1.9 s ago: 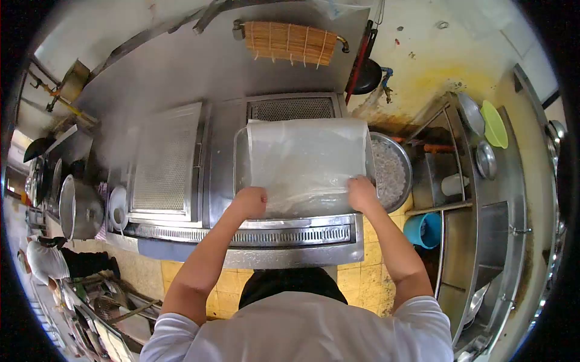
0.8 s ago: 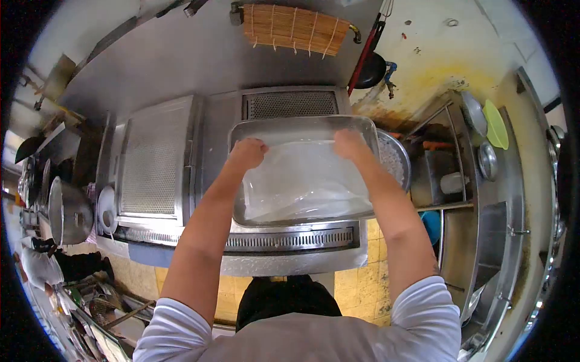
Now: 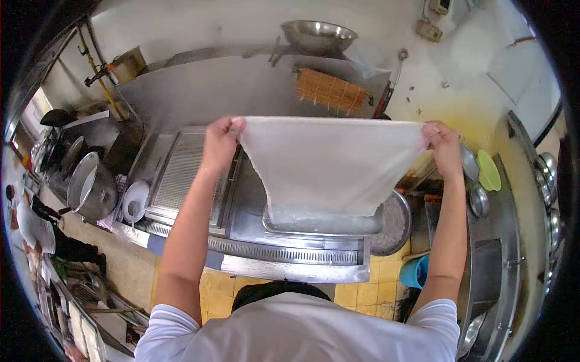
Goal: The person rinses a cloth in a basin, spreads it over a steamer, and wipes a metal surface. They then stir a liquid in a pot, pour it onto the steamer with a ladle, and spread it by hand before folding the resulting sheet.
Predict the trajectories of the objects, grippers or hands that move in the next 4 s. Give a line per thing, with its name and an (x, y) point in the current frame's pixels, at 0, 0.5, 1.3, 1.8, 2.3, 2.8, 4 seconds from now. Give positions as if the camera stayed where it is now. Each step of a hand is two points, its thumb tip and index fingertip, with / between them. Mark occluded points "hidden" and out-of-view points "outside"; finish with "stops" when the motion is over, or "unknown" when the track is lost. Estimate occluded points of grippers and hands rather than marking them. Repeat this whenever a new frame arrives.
white steaming cloth: (331, 163) (181, 144) (103, 176) (164, 207) (171, 186) (177, 174) (163, 167)
left hand: (239, 121)/(243, 124) (95, 118)/(102, 114) (71, 148)/(75, 145) (146, 187)/(147, 187) (156, 161)/(155, 160) (164, 143)/(164, 143) (165, 148)/(167, 140)
right hand: (426, 127)/(421, 129) (333, 59)/(336, 61) (127, 139)/(137, 139) (221, 193)/(223, 194) (232, 168)/(238, 168) (237, 147)/(243, 147) (164, 142)/(168, 141)

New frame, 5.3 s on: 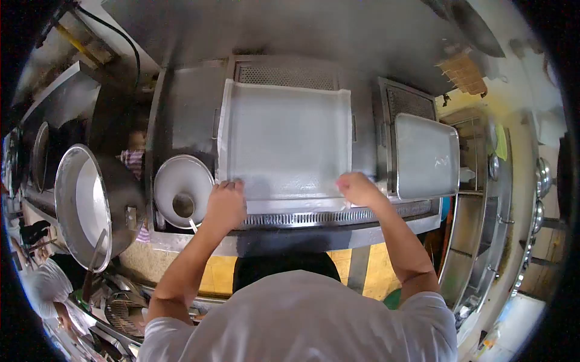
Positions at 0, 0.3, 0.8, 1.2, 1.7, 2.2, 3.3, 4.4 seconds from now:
long ladle with wooden handle: (93, 262) (93, 262) (93, 262) (93, 262) (93, 262) (93, 262) (93, 262) (94, 232)
left hand: (241, 201)/(241, 187) (265, 205)/(263, 193) (266, 236)/(263, 229) (241, 242)/(239, 235) (232, 258)/(230, 251) (275, 247)/(273, 238) (219, 279)/(211, 271) (96, 291)/(89, 282)
right hand: (342, 188)/(341, 187) (346, 104)/(352, 94) (341, 121)/(349, 93) (336, 185)/(350, 163) (246, 195)/(252, 198) (370, 189)/(372, 185) (234, 266)/(225, 257) (94, 275)/(97, 270)

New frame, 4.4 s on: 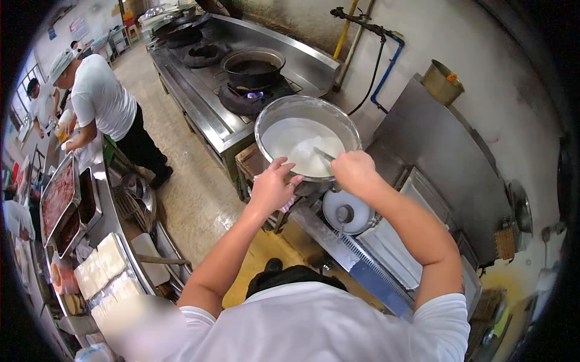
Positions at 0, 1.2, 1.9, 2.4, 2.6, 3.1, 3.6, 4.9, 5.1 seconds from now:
long ladle with wooden handle: (326, 157) (352, 161) (348, 159) (330, 170) (334, 168) (349, 166) (370, 169) (285, 91) (271, 99)
small metal cup ladle: (344, 215) (344, 215) (344, 215) (344, 215) (344, 215) (344, 215) (344, 215) (377, 171) (373, 122)
left hand: (299, 177)/(292, 166) (303, 175)/(296, 171) (303, 176)/(296, 170) (303, 176)/(297, 171) (304, 175)/(298, 170) (306, 175)/(299, 170) (391, 198)/(394, 194) (286, 82)/(285, 77) (270, 87)/(269, 83)
right hand: (343, 172)/(343, 175) (378, 162)/(382, 165) (372, 176)/(368, 172) (344, 175)/(350, 183) (352, 178)/(355, 189) (374, 202)/(370, 203) (415, 214)/(401, 202) (374, 184)/(372, 187) (370, 137)/(367, 140)

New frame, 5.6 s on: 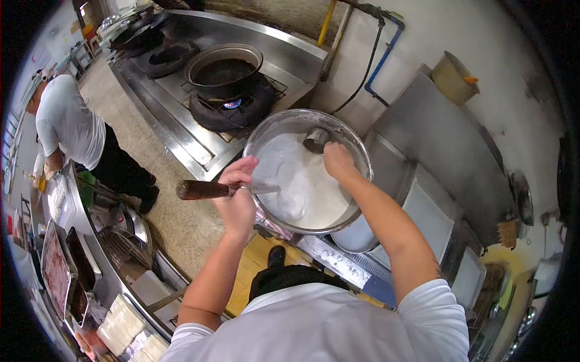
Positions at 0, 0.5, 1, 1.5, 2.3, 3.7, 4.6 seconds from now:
long ladle with wooden handle: (231, 189) (243, 201) (259, 209) stops
small metal cup ladle: (316, 141) (299, 162) (337, 163) (425, 210) (440, 239) (458, 229) (467, 246)
left hand: (247, 182)/(248, 180) (264, 192)/(265, 190) (269, 222)/(251, 212) (343, 258)/(340, 251) (387, 273)/(386, 267) (411, 260)/(414, 248) (431, 227)/(427, 207)
right hand: (331, 154)/(331, 151) (313, 168)/(314, 167) (351, 178)/(349, 184) (434, 224)/(431, 229) (435, 247)/(435, 250) (449, 244)/(451, 237) (453, 267)/(457, 256)

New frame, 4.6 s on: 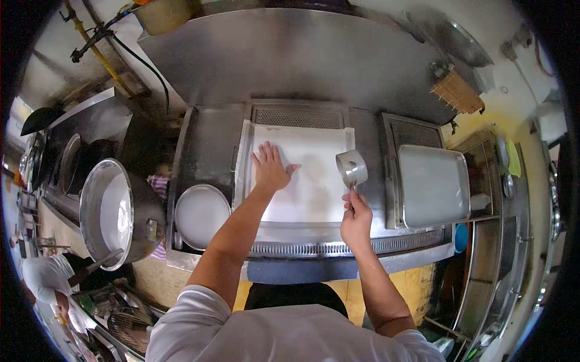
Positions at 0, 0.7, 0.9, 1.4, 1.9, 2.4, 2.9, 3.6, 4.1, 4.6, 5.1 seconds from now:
small metal cup ladle: (352, 168) (347, 185) (326, 188) (213, 215) (206, 228) (201, 230) stops
steel steamer lid: hidden hidden hidden hidden outside outside outside outside outside (205, 343) (314, 226)
crumpled off-white towel: hidden hidden hidden hidden outside outside outside outside outside outside (307, 225)
left hand: (295, 165)/(273, 145) (304, 196)/(289, 172) (249, 196)/(239, 182) (200, 244)/(201, 241) (200, 284)/(192, 276) (205, 336)/(198, 333) outside outside outside outside (270, 330)/(260, 324)
right hand: (350, 210)/(348, 189) (353, 223)/(352, 203) (339, 220)/(337, 200) (231, 238)/(225, 234) (223, 250)/(220, 245) (213, 330)/(205, 325) outside outside outside outside (325, 245)/(336, 233)

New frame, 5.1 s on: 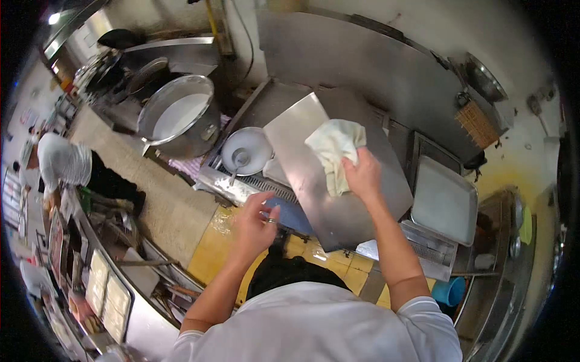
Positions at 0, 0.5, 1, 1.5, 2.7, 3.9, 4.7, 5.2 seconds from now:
steel steamer lid: (337, 170) (345, 140) (335, 138) (336, 137) (334, 133) (334, 133) (334, 133) hidden
crumpled off-white towel: (335, 149) (355, 119) (343, 116) (342, 118) (341, 118) (341, 118) (341, 118) hidden
left hand: (275, 209)/(272, 195) (270, 160)/(270, 150) (262, 147)/(262, 139) (279, 146)/(281, 138) (422, 225)/(420, 222) (268, 318)/(260, 322) (252, 341)/(259, 340) (227, 346)/(224, 347)
right hand: (345, 160)/(355, 155) (355, 117)/(368, 119) (343, 113)/(354, 113) (341, 115)/(354, 115) (429, 230)/(430, 230) (283, 291)/(284, 279) (256, 329)/(258, 323) (214, 339)/(213, 337)

